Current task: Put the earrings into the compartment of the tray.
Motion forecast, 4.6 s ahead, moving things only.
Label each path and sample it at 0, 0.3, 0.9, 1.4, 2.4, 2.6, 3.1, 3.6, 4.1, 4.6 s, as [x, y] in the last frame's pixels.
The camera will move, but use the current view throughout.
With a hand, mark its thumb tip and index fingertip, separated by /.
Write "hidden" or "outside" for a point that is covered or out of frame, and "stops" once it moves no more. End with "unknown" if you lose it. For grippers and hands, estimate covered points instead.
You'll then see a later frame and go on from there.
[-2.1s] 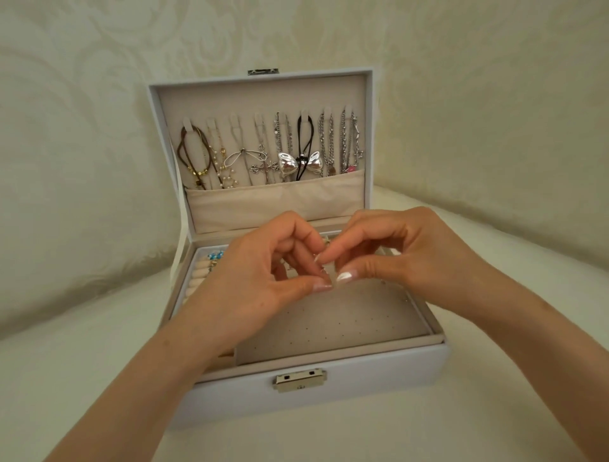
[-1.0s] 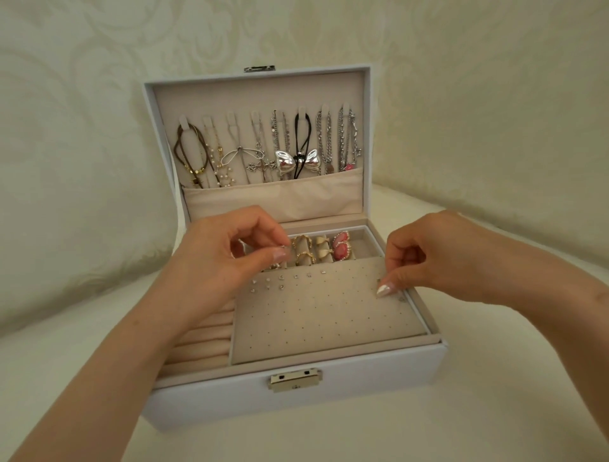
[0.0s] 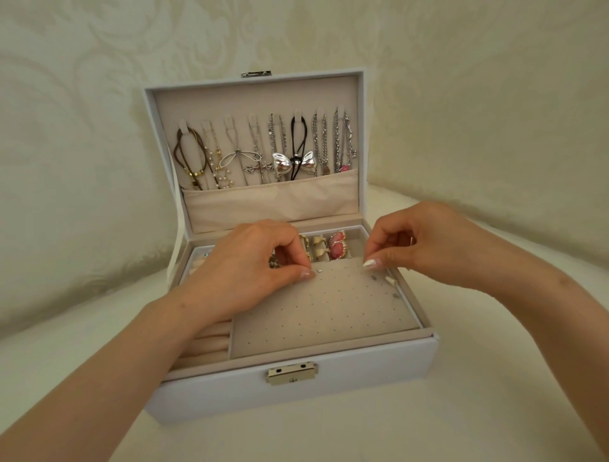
small silver stud earring: [374, 278] [371, 275] [366, 268] [361, 263] [357, 252] [357, 251] [356, 252] [349, 251] [320, 266] [321, 272]
left hand: [316, 275]/[310, 273] [317, 274]/[308, 275] [315, 273]/[309, 272] [314, 274]/[310, 272] [311, 275]/[304, 274] [313, 274]/[306, 273] [314, 276]/[308, 274] [312, 278]/[308, 292] [327, 283]/[306, 251] [337, 295]/[324, 258]
right hand: [358, 265]/[365, 266] [356, 288]/[364, 276] [360, 284]/[365, 272] [353, 264]/[364, 263] [350, 256]/[363, 252] [349, 256]/[363, 250] [351, 258]/[363, 251] [347, 258]/[352, 250] [319, 270]/[318, 259] [325, 276]/[308, 254]

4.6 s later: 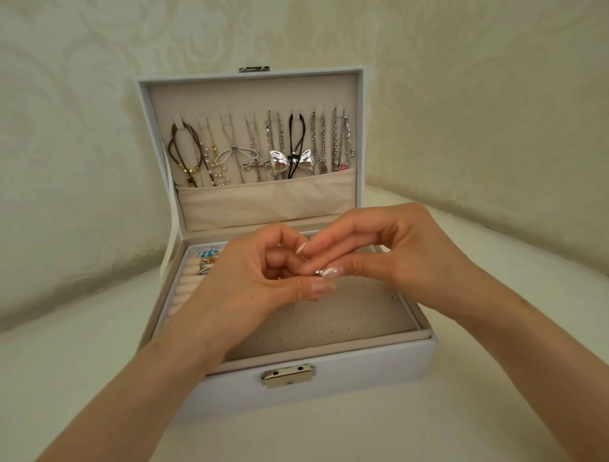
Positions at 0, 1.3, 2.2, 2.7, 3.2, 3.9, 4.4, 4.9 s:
small silver stud earring: [320, 272] [307, 264] [281, 237] [301, 275] hidden hidden hidden hidden
left hand: [336, 296]/[322, 258] [322, 268]/[316, 263] [298, 245]/[292, 235] [303, 282]/[298, 279] [300, 281]/[294, 283] [298, 278]/[284, 295] [292, 264]/[296, 283] [293, 265]/[296, 284]
right hand: [323, 277]/[307, 254] [373, 284]/[385, 282] [339, 254]/[351, 256] [334, 257]/[339, 256] [327, 262]/[330, 253] [314, 272]/[310, 268] [306, 273]/[307, 268] [306, 274]/[305, 270]

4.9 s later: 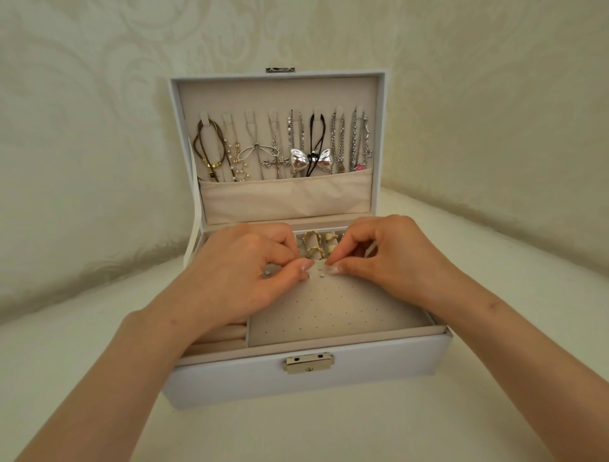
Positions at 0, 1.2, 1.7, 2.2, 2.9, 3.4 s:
white jewelry box with hinged lid: [301, 254] [301, 254] [301, 254] [304, 263] [309, 297] [319, 276]
left hand: [315, 258]/[314, 277] [235, 302]/[277, 269] [179, 131]/[172, 145] [96, 162]/[191, 179] [179, 290]/[198, 256] [206, 284]/[213, 274]
right hand: [323, 268]/[323, 264] [355, 235]/[332, 218] [388, 116]/[389, 130] [484, 94]/[393, 158] [402, 266]/[404, 231] [416, 252]/[463, 244]

